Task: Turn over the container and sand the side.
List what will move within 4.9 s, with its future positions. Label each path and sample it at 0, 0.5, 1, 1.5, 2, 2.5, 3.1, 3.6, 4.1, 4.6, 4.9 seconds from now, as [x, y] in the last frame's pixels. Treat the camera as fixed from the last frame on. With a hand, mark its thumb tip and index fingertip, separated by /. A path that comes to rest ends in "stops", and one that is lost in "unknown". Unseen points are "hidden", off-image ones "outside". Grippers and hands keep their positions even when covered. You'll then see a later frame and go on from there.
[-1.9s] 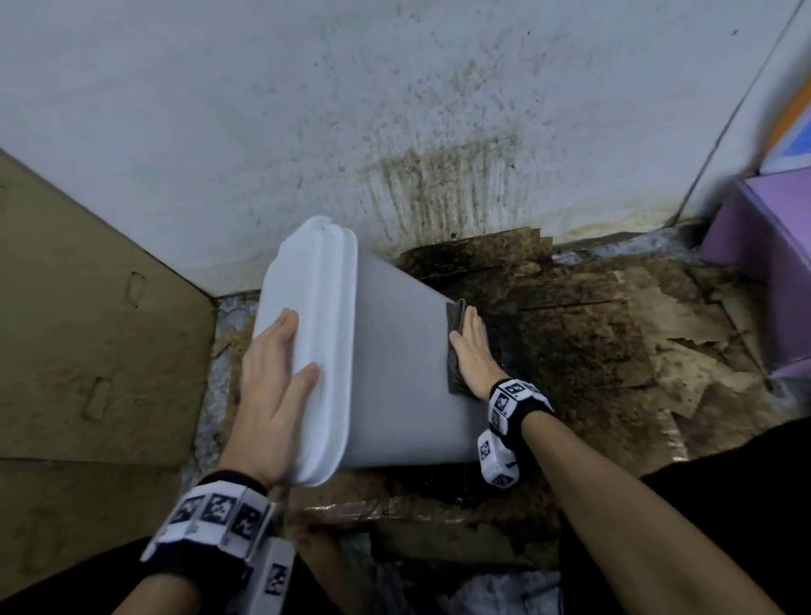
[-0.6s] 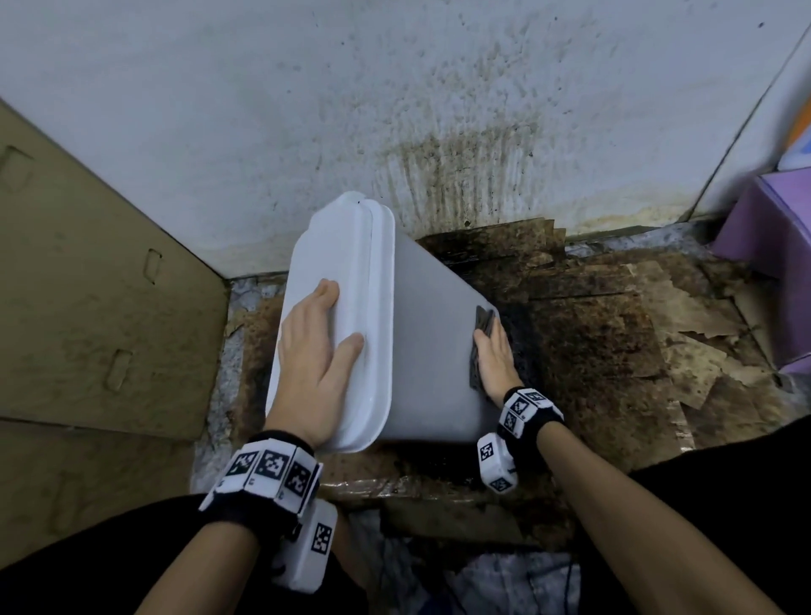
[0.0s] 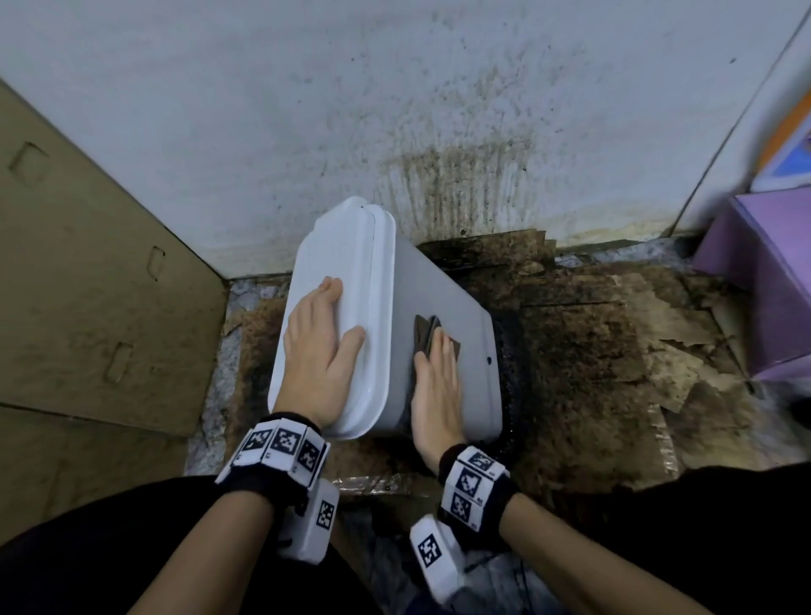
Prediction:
dark folded sandpaper: [430, 345] [481, 382] [441, 369] [420, 357] [476, 382] [420, 340] [451, 314] [467, 329] [420, 323] [448, 365] [452, 360]
left hand: [357, 327]/[339, 283] [365, 328]/[347, 282] [362, 328]/[347, 282] [363, 327]/[348, 282] [372, 326]/[356, 281] [365, 326]/[352, 280] [369, 327]/[354, 279] [371, 327]/[357, 279] [373, 328]/[360, 280] [361, 332]/[348, 283] [360, 318]/[359, 278]
right hand: [424, 352]/[440, 325] [479, 384]/[494, 368] [450, 368]/[458, 345] [435, 379]/[436, 338] [477, 377]/[492, 364] [424, 356]/[431, 317] [445, 304]/[460, 278] [465, 317]/[479, 305] [415, 349]/[425, 310] [446, 383]/[463, 350] [448, 372]/[465, 347]

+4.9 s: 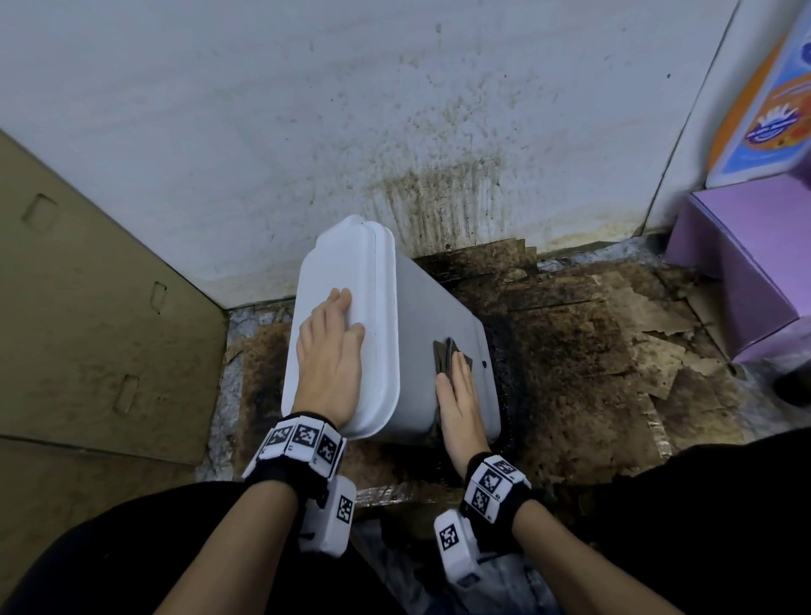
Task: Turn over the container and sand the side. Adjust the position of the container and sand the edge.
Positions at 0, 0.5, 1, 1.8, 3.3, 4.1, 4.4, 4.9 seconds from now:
grey bin with white lid: [384, 335] [388, 333] [395, 331] [443, 339] [455, 349] [449, 357] stops
dark folded sandpaper: [444, 363] [428, 330] [438, 312] [517, 324] [547, 240] [572, 326] [582, 310] [575, 319]
left hand: [352, 326]/[350, 290] [356, 325]/[355, 289] [409, 322]/[399, 285] [403, 332]/[391, 358] [422, 369]/[384, 396] [356, 341]/[344, 318] [355, 341]/[344, 325] [374, 347]/[337, 364]
right hand: [440, 374]/[454, 350] [433, 344]/[428, 319] [431, 326]/[446, 286] [487, 325]/[513, 296] [506, 237]/[535, 221] [528, 315]/[594, 311] [577, 312]/[595, 299] [596, 273]/[596, 266]

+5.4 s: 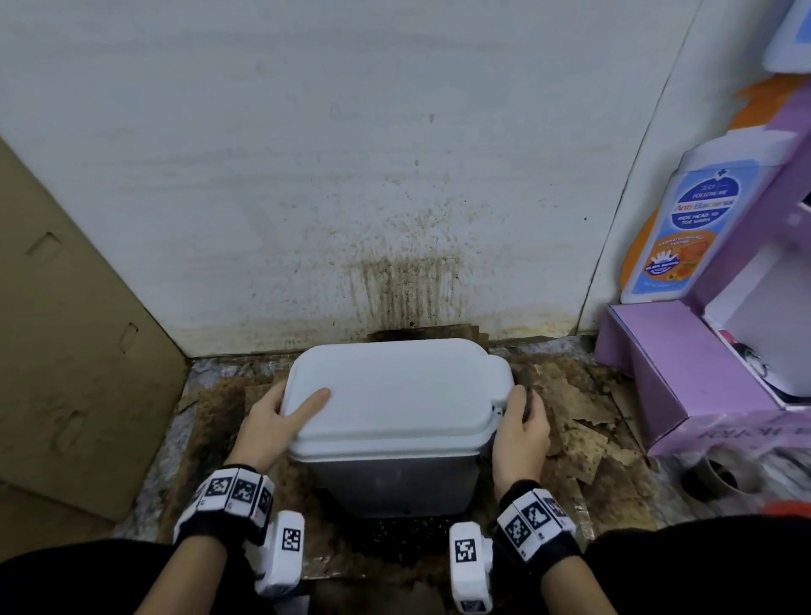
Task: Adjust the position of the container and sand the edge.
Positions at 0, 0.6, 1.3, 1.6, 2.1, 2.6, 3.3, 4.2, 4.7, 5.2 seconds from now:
grey bin with white lid: [399, 421] [398, 429] [323, 426] [319, 427] [316, 425] [312, 419] stops
dark folded sandpaper: [526, 406] [475, 396] [407, 382] [397, 367] [355, 364] [368, 374] [335, 367] [354, 382] [415, 419] [351, 389]
left hand: [326, 391]/[311, 382] [326, 381]/[303, 357] [390, 346]/[344, 322] [357, 339]/[318, 317] [338, 338]/[303, 320] [322, 340]/[295, 322] [312, 343]/[284, 325] [304, 343]/[277, 325] [291, 348]/[268, 330] [295, 347]/[272, 330]
right hand: [522, 387]/[524, 383] [525, 396]/[504, 398] [421, 365]/[395, 364] [407, 365]/[401, 351] [359, 376]/[356, 344] [371, 390]/[377, 363] [335, 388]/[342, 349] [352, 395]/[368, 364] [415, 425]/[426, 402] [358, 390]/[364, 358]

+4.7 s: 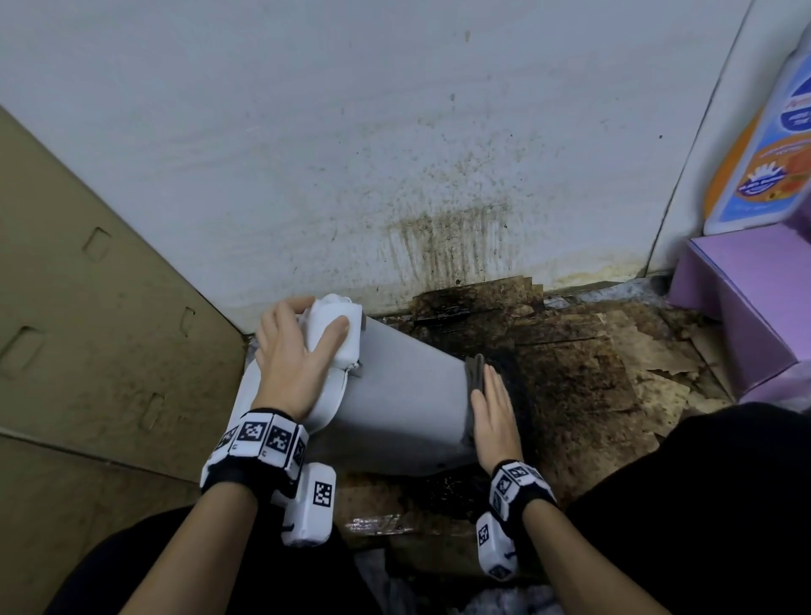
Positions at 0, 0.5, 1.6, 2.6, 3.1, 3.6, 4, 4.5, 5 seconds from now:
dark folded sandpaper: [474, 383] [406, 359] [422, 363] [457, 364] [382, 347] [455, 366] [376, 342] [466, 381] [390, 359]
right hand: [476, 390]/[484, 365] [414, 360]/[416, 325] [430, 357]/[428, 333] [461, 366]/[461, 351] [387, 371]/[395, 331] [451, 376]/[467, 359] [380, 365]/[383, 325] [462, 385]/[481, 367] [375, 373]/[396, 336]

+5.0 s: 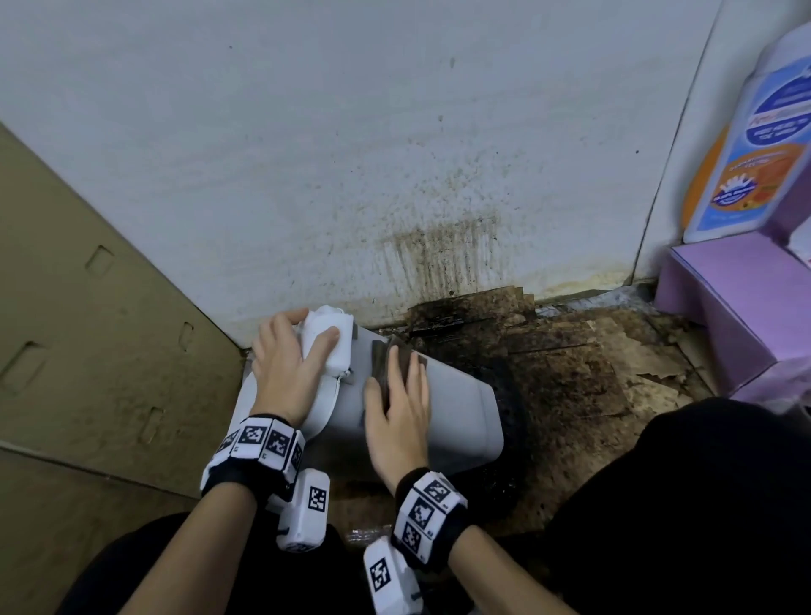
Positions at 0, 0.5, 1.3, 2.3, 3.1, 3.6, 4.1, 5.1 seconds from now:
grey bin with white lid: [361, 403] [364, 411] [396, 403] [448, 405] [437, 396] [436, 393] [451, 386] [448, 393]
dark folded sandpaper: [385, 365] [405, 335] [484, 317] [585, 371] [590, 341] [536, 346] [542, 388] [520, 399]
left hand: [331, 332]/[309, 317] [348, 329]/[326, 318] [305, 361]/[298, 356] [363, 356]/[341, 380] [357, 358]/[324, 382] [431, 389]/[402, 389] [416, 364]/[399, 355] [430, 387]/[405, 363]
right hand: [371, 378]/[391, 343] [410, 339]/[399, 322] [483, 325]/[487, 291] [562, 362]/[596, 338] [596, 340]/[602, 320] [513, 345]/[519, 316] [521, 384]/[550, 359] [489, 402]/[520, 371]

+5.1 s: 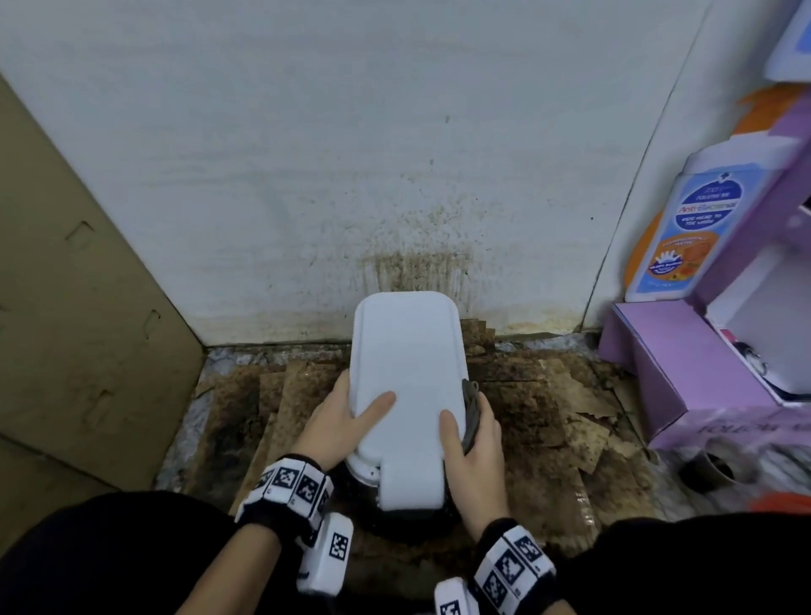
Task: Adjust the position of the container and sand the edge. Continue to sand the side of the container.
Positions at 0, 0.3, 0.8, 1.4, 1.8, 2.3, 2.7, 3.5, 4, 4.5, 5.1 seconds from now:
grey bin with white lid: [408, 399] [405, 402] [398, 403] [395, 403] [352, 400] [345, 405] [340, 402] stops
dark folded sandpaper: [470, 412] [467, 413] [461, 405] [465, 404] [414, 419] [371, 393] [374, 409] [361, 410] [417, 451] [358, 401] [405, 449]
left hand: [393, 391]/[373, 369] [388, 388]/[371, 372] [383, 392]/[364, 384] [374, 389]/[320, 351] [381, 381]/[352, 348] [340, 388]/[330, 355] [330, 393]/[317, 358] stops
right hand: [444, 411]/[474, 388] [449, 410]/[471, 391] [449, 404]/[465, 383] [467, 411]/[463, 394] [437, 410]/[422, 402] [388, 397]/[382, 378] [379, 431]/[381, 400] [364, 434]/[365, 401] [416, 458]/[427, 442] [359, 422]/[358, 389] [410, 454]/[414, 429]

